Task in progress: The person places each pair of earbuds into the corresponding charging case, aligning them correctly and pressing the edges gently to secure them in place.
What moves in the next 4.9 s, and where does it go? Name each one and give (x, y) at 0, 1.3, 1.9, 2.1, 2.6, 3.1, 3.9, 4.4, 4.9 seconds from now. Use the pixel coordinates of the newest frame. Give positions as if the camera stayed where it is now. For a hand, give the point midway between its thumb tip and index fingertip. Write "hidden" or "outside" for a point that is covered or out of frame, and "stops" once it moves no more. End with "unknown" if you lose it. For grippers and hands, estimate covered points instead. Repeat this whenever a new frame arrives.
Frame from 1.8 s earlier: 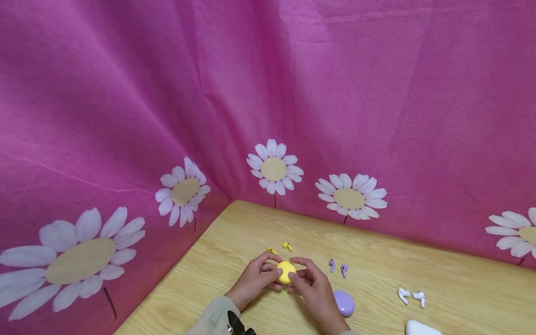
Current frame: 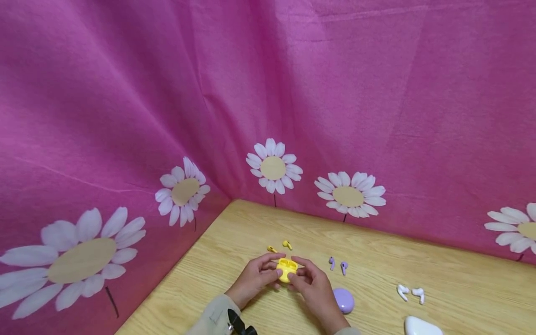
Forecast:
yellow charging case: (286, 270) (287, 267) (287, 266) (285, 265) (283, 261) (280, 256) stops
left hand: (287, 259) (286, 265) (286, 262) (285, 261) (283, 257) (279, 252) stops
right hand: (292, 261) (296, 260) (294, 262) (294, 263) (297, 253) (295, 243) (289, 242) (291, 245) (294, 245)

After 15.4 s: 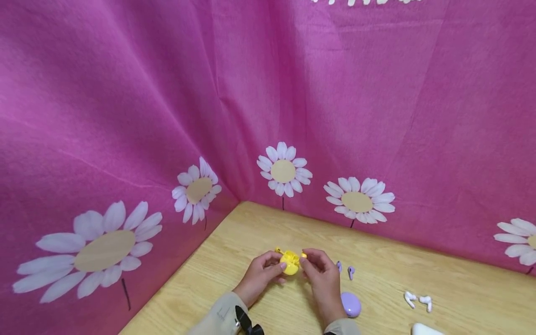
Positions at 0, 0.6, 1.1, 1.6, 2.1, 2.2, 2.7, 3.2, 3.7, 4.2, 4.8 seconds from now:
yellow charging case: (291, 264) (291, 268) (291, 267) (290, 268) (291, 263) (286, 256) (267, 242) (267, 243) (274, 243) (286, 254) (289, 262)
yellow earbud: (303, 256) (297, 258) (295, 258) (291, 261) (288, 258) (283, 251) (263, 239) (264, 239) (271, 240) (282, 251) (286, 259)
yellow earbud: (279, 250) (279, 250) (279, 250) (279, 250) (279, 250) (279, 250) (279, 250) (277, 252) (293, 261) (301, 261) (304, 256)
left hand: (290, 257) (292, 261) (292, 260) (292, 260) (289, 256) (284, 250) (266, 238) (265, 238) (274, 241) (284, 251) (288, 257)
right hand: (304, 251) (299, 253) (297, 253) (295, 255) (302, 248) (303, 245) (285, 244) (282, 248) (292, 258) (299, 256) (303, 251)

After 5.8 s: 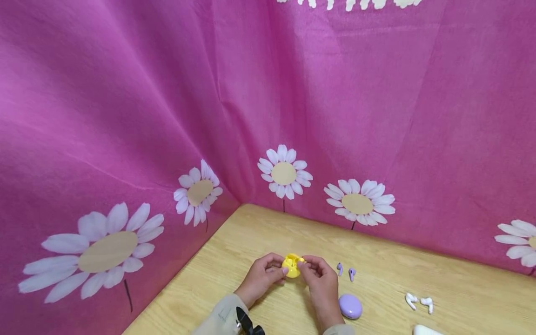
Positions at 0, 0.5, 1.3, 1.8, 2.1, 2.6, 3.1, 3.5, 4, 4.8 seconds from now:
yellow earbud: (301, 260) (300, 261) (295, 262) (293, 261) (294, 261) (296, 264) (294, 268) stops
right hand: (303, 256) (301, 256) (300, 257) (301, 256) (303, 263) (302, 265) (299, 271) stops

